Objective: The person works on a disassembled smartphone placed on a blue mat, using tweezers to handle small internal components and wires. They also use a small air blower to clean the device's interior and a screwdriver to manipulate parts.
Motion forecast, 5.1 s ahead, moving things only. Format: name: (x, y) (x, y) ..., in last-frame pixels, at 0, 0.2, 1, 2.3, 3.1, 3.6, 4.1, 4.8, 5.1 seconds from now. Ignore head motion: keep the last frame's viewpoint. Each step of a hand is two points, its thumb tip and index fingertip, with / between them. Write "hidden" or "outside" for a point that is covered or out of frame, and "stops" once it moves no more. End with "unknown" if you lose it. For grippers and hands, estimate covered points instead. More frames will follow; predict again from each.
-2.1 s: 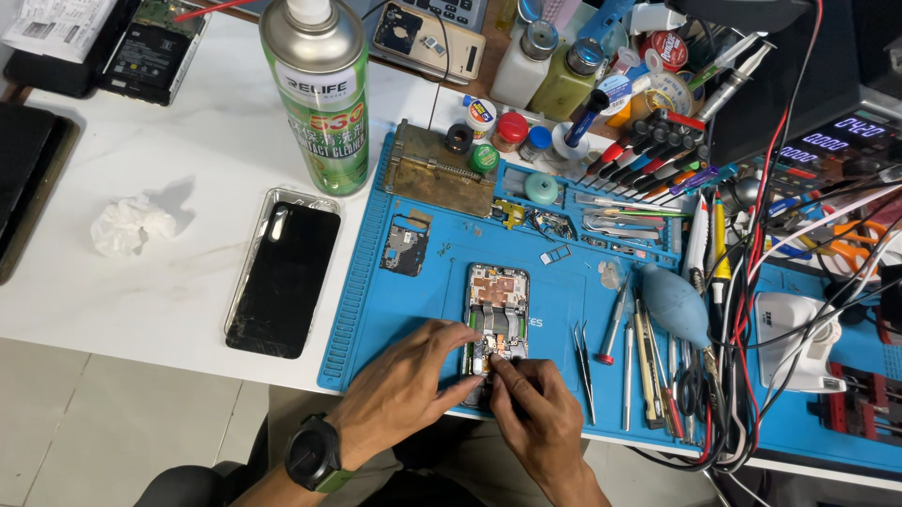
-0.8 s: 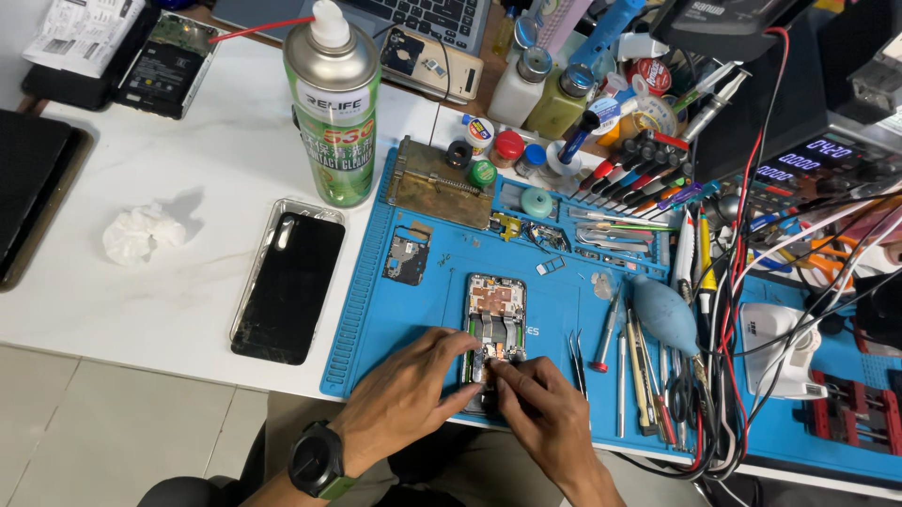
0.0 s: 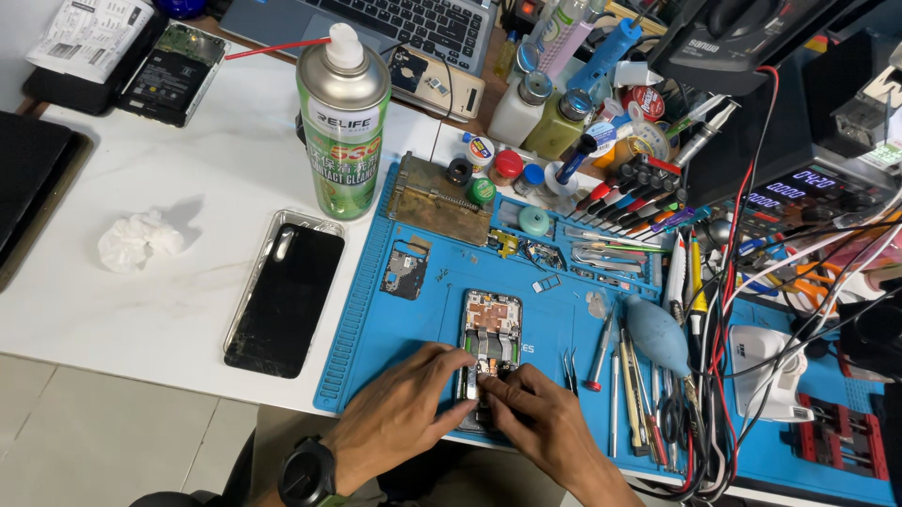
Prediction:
small phone circuit board: (483, 380) (483, 380) (482, 381) (485, 380) (509, 404) (556, 433) (557, 447) (564, 475) (558, 473)
left hand: (470, 407)/(469, 365) (470, 406)/(468, 365) (470, 406)/(468, 365) (473, 399)/(479, 349) (490, 444)/(459, 381) (553, 454)/(537, 433) (553, 464)/(541, 442) (564, 480)/(551, 473) (555, 475)/(542, 466)
right hand: (489, 404)/(479, 373) (490, 403)/(478, 373) (490, 401)/(475, 374) (493, 407)/(483, 377) (532, 396)/(523, 388) (584, 449)/(580, 438) (583, 461)/(583, 448) (577, 479)/(576, 470) (573, 481)/(574, 476)

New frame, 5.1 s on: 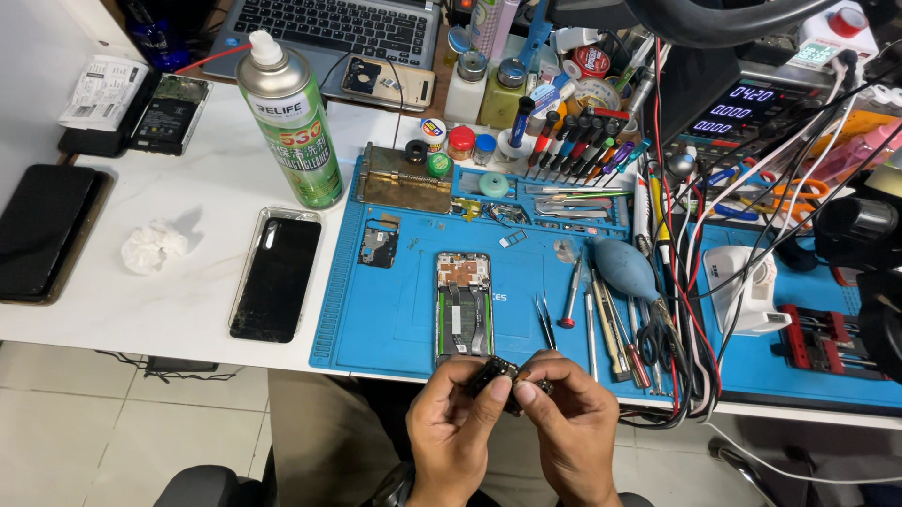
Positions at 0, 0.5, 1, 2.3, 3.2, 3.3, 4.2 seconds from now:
opened smartphone chassis: (464, 308) (464, 308) (464, 313) (508, 420) (520, 407) stops
small phone circuit board: (507, 382) (500, 369) (625, 310) (554, 358) (534, 374) stops
left hand: (502, 382)/(496, 379) (494, 367)/(490, 369) (473, 330)/(429, 290) (525, 439)/(540, 366) (504, 391)/(537, 361) (509, 400)/(535, 367) (514, 397)/(538, 374)
right hand: (520, 386)/(522, 382) (530, 377)/(531, 367) (657, 330)/(665, 324) (596, 370)/(597, 357) (570, 374)/(577, 364) stops

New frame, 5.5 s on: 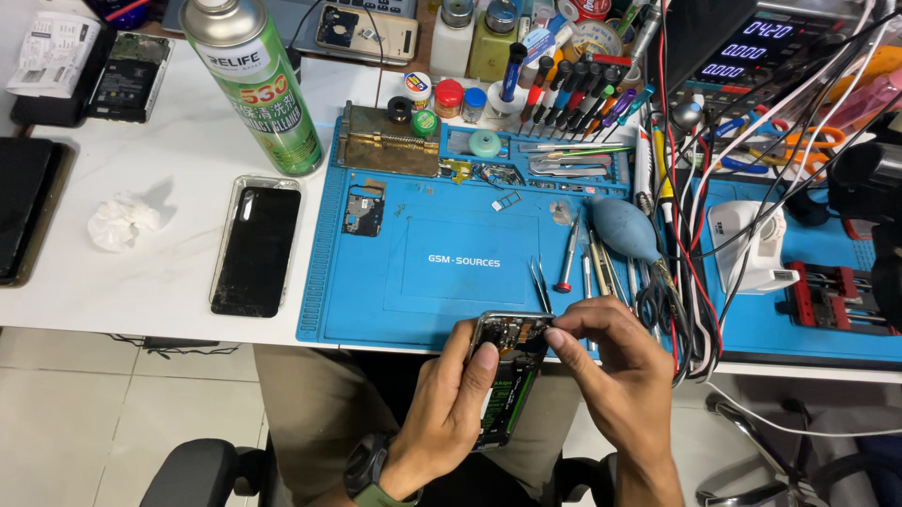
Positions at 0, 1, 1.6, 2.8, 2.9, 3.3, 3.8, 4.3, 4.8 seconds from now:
opened smartphone chassis: (503, 380) (506, 388) (507, 390) (498, 392) (497, 392) (489, 393) (490, 397) (499, 383) (507, 383)
small phone circuit board: (514, 338) (518, 348) (518, 348) (510, 341) (509, 340) (497, 335) (495, 337) (501, 350) (508, 359)
left hand: (491, 350)/(504, 353) (506, 365)/(503, 364) (500, 356)/(512, 327) (495, 347)/(509, 344) (493, 347)/(505, 350) (478, 338)/(494, 349) (486, 346)/(494, 325) (509, 368)/(495, 325) (519, 377)/(503, 333)
right hand: (550, 335)/(558, 329) (559, 344)/(552, 336) (557, 342)/(552, 332) (547, 333)/(556, 316) (546, 331)/(558, 305) (533, 321)/(528, 311) (522, 335)/(518, 311) (523, 338)/(515, 316) (521, 341)/(517, 331)

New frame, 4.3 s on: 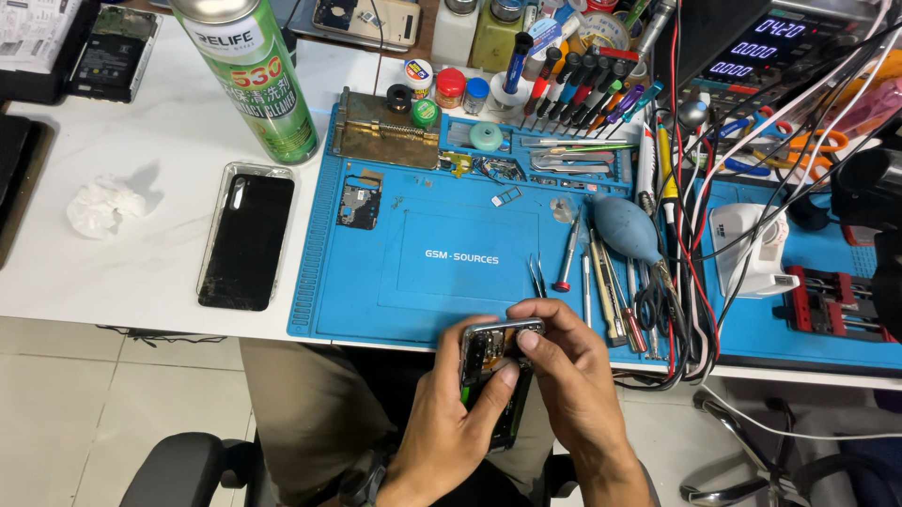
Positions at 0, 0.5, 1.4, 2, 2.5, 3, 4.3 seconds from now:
opened smartphone chassis: (496, 383) (505, 383) (491, 403) (488, 391) (477, 386) (468, 384) (457, 374)
small phone circuit board: (499, 349) (506, 358) (494, 351) (493, 339) (481, 333) (471, 322) (462, 312)
left hand: (508, 369)/(493, 323) (518, 378)/(501, 331) (503, 370)/(494, 340) (494, 379)/(461, 294) (501, 389)/(447, 287) (484, 373)/(428, 280) (475, 369)/(452, 388)
right hand: (523, 337)/(514, 314) (519, 340)/(516, 330) (516, 348)/(522, 334) (534, 345)/(522, 311) (509, 369)/(510, 303) (498, 363)/(490, 336) (488, 352)/(480, 343)

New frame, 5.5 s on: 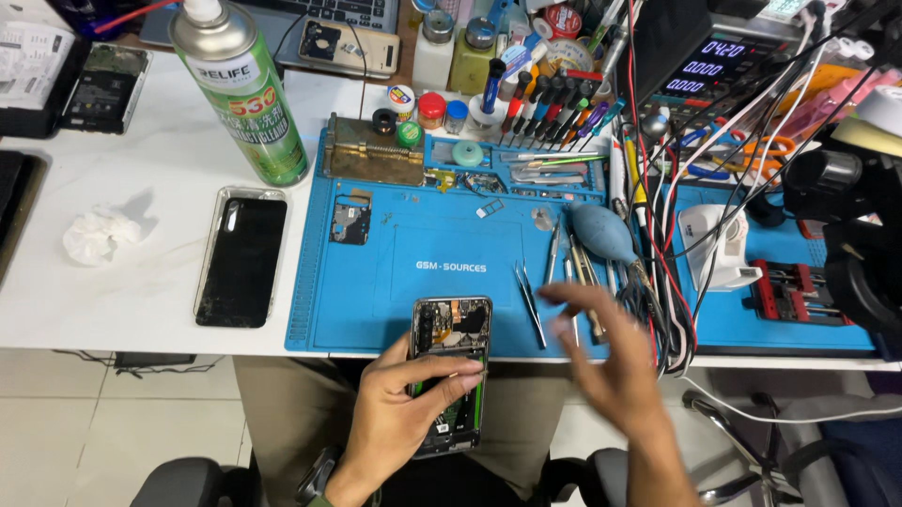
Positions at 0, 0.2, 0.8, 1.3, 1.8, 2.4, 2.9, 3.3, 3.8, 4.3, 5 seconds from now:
opened smartphone chassis: (448, 376) (441, 379) (377, 355) (319, 361) (334, 358) (385, 361) (460, 389) (471, 405) (453, 391) (455, 381) (445, 377)
small phone circuit board: (452, 324) (440, 323) (353, 298) (290, 307) (309, 301) (378, 308) (462, 336) (475, 345) (457, 348) (460, 331) (449, 333)
black cleaning toothbrush: hidden (641, 277) (621, 173) (476, 30) (480, 27) (539, 99) (574, 400) (580, 418) (543, 422) (540, 414) (603, 389)
left hand: (475, 381)/(475, 361) (465, 375)/(468, 364) (382, 329)/(384, 306) (333, 341)/(327, 316) (351, 346)/(350, 321) (418, 366)/(412, 347) (491, 407)/(487, 382) (498, 423)/(497, 398) (481, 415)/(484, 394) (481, 397)/(484, 377) (473, 387)/(474, 375)
right hand: (553, 326)/(549, 294) (646, 271)/(640, 256) (645, 217)/(636, 186) (519, 44)/(493, 40) (515, 44)/(487, 26) (551, 127)/(552, 116) (602, 399)/(609, 378) (606, 418)/(617, 398) (564, 416)/(588, 401) (564, 411)/(582, 386) (619, 379)/(632, 370)

